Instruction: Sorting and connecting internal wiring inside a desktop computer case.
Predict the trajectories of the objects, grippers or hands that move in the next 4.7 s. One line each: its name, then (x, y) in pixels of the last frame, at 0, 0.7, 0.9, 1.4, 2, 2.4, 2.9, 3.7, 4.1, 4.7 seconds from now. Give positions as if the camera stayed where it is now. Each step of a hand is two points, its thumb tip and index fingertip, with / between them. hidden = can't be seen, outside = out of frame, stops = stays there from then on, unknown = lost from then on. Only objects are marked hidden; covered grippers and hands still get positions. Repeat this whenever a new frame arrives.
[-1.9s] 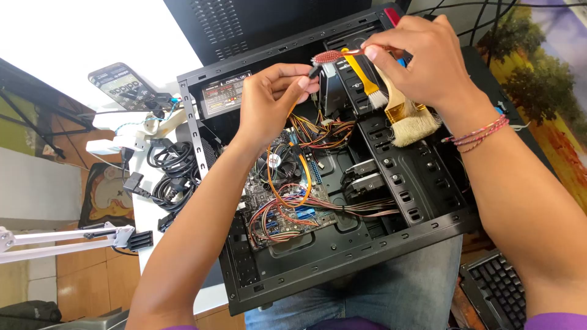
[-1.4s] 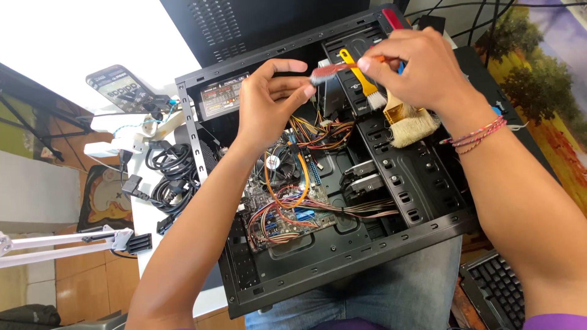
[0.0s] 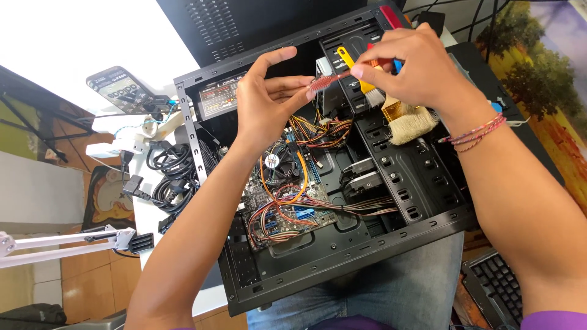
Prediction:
red toothbrush: (356, 71) (364, 61) (359, 66) (357, 72) (355, 70) (374, 47) (366, 35) (334, 72) (329, 74) (352, 71)
orange SATA cable: (283, 202) (283, 205) (283, 204) (283, 202) (283, 203) (283, 202) (283, 202) (279, 199) (280, 194) (250, 234)
left hand: (312, 91)/(293, 52) (309, 93)/(288, 54) (309, 91)/(289, 52) (311, 89)/(291, 51) (309, 89)/(292, 51) (307, 87)/(291, 52) (311, 88)/(306, 67) (316, 91)/(325, 77) (321, 90)/(321, 78) (306, 76)/(311, 69)
right hand: (357, 76)/(363, 71) (366, 66)/(373, 62) (360, 69)/(367, 65) (359, 76)/(364, 66) (357, 68)/(364, 63) (375, 50)/(385, 48) (371, 44)/(377, 44) (334, 91)/(340, 79) (332, 89)/(341, 80) (353, 74)/(359, 69)

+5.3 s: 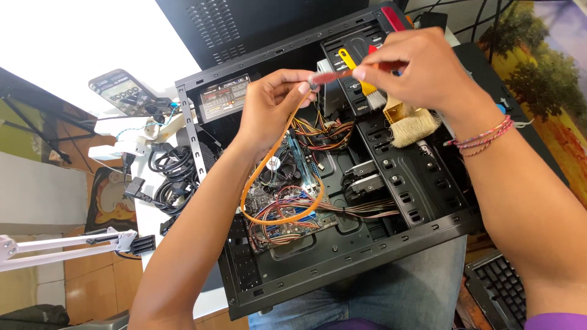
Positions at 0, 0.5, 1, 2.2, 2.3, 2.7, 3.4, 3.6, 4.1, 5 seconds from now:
red toothbrush: (359, 72) (355, 79) (361, 69) (360, 54) (359, 53) (359, 52) (368, 50) stops
small yellow brush: (362, 82) (362, 82) (362, 82) (362, 82) (362, 82) (362, 82) (350, 71) (356, 33) (344, 86) (347, 86)
orange SATA cable: (249, 218) (248, 219) (249, 207) (297, 200) (297, 201) (302, 199) (310, 200) (314, 201) (316, 206) (313, 207)
left hand: (308, 84)/(315, 77) (307, 84)/(313, 78) (310, 83)/(316, 77) (306, 85)/(306, 74) (312, 90)/(313, 75) (320, 101)/(320, 82) (321, 110)/(327, 92) (325, 111)/(325, 97) (320, 110)/(321, 88) (320, 115)/(318, 87)
right hand: (358, 76)/(365, 69) (355, 84)/(362, 72) (359, 75)/(364, 70) (376, 81)/(368, 68) (370, 79)/(366, 67) (364, 79)/(368, 76) (354, 79)/(365, 72) (358, 53)/(370, 45) (333, 98)/(331, 94) (337, 99)/(332, 94)

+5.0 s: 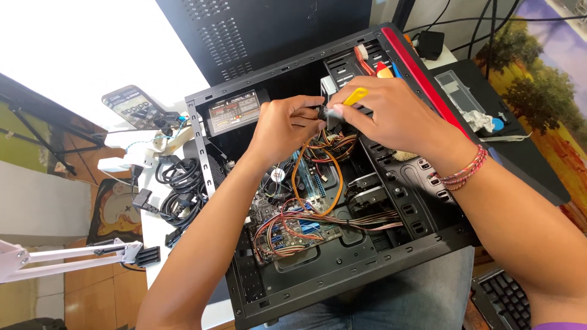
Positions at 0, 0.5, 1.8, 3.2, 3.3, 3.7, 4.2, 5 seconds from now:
small yellow brush: (348, 101) (349, 97) (355, 86) (353, 95) (351, 96) (354, 96) (347, 101) (352, 91)
orange SATA cable: (315, 215) (313, 213) (312, 212) (313, 211) (312, 212) (317, 217) (314, 221) (300, 232)
left hand: (322, 127)/(320, 100) (322, 126)/(323, 100) (324, 126)/(323, 90) (319, 120)/(321, 84) (317, 120)/(320, 86) (316, 116)/(324, 95) (311, 107)/(321, 106) (308, 98)/(320, 97)
right hand: (338, 112)/(333, 107) (339, 106)/(337, 100) (343, 92)/(336, 89) (339, 102)/(335, 97) (340, 103)/(334, 100) (339, 102)/(328, 97) (338, 106)/(327, 96) (344, 92)/(334, 84)

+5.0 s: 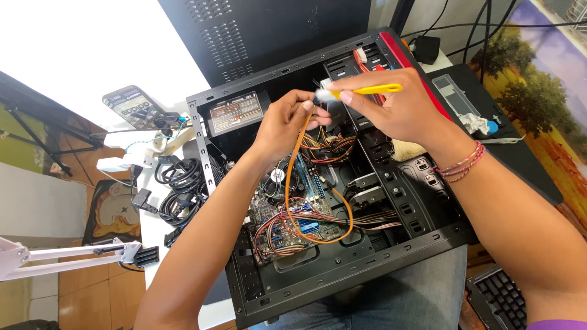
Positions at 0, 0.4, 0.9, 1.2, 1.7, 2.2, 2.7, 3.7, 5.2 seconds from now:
small yellow brush: (358, 92) (367, 77) (362, 82) (356, 89) (346, 102) (351, 99) (352, 95) (350, 98) (369, 79)
orange SATA cable: (300, 233) (292, 233) (289, 227) (290, 228) (288, 229) (309, 219) (323, 224) stops
left hand: (308, 100)/(321, 100) (309, 100)/(312, 98) (308, 98)/(310, 95) (306, 95)/(310, 93) (306, 97)/(309, 96) (309, 102)/(313, 92) (321, 120)/(316, 86) (323, 125)/(319, 81) (325, 123)/(320, 81)
right hand: (344, 94)/(335, 86) (351, 79)/(337, 74) (347, 86)/(335, 82) (343, 94)/(333, 85) (332, 104)/(321, 94) (339, 102)/(329, 93) (338, 100)/(333, 96) (340, 105)/(333, 99) (352, 85)/(340, 82)

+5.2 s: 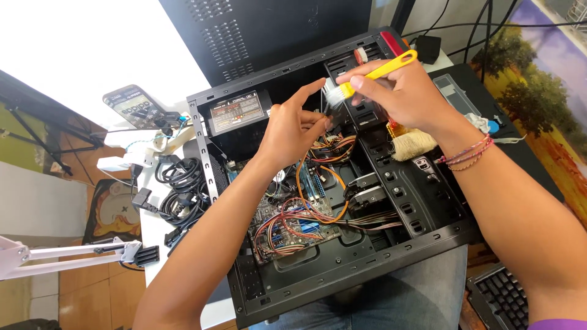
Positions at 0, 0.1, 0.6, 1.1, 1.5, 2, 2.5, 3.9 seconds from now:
small yellow brush: (371, 77) (366, 84) (369, 81) (370, 80) (370, 81) (368, 83) (355, 95) (379, 70)
orange SATA cable: (326, 222) (326, 221) (326, 221) (339, 217) (328, 208) (306, 199) (303, 203) (313, 206)
left hand: (326, 122)/(321, 80) (326, 122)/(321, 80) (328, 122)/(322, 77) (332, 128)/(322, 107) (331, 130)/(328, 109) (317, 117)/(318, 95) (315, 109)/(314, 93) (315, 106)/(320, 83)
right hand: (353, 83)/(341, 81) (353, 90)/(343, 86) (352, 88)/(342, 86) (355, 86)/(346, 82) (352, 91)/(354, 92) (353, 88)/(343, 84) (343, 100)/(331, 97) (371, 85)/(363, 74)

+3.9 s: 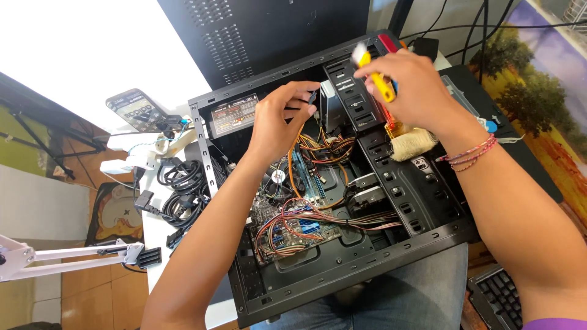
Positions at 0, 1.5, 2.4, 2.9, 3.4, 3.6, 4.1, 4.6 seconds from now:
small yellow brush: (374, 72) (322, 131) stops
orange SATA cable: (312, 207) (329, 188) (341, 175) (321, 185) (339, 174) (332, 141) (312, 91) (301, 104)
bundle of multicolored front-panel wires: (326, 219) (326, 219) (317, 230) (309, 239) (315, 236) (317, 237) (321, 238) (323, 238)
left hand: (313, 108)/(317, 86) (284, 147)/(276, 153) (303, 238)/(295, 224) (297, 253)/(302, 232) (300, 234)/(309, 233) (297, 235)/(312, 231) (299, 239)/(301, 236) (300, 244)/(297, 247)
right hand: (368, 87)/(359, 76) (325, 120)/(313, 145) (354, 97)/(359, 120) (255, 117)/(264, 136) (263, 91)/(269, 114) (290, 68)/(273, 74) (294, 199)/(297, 193) (319, 207)/(324, 200)

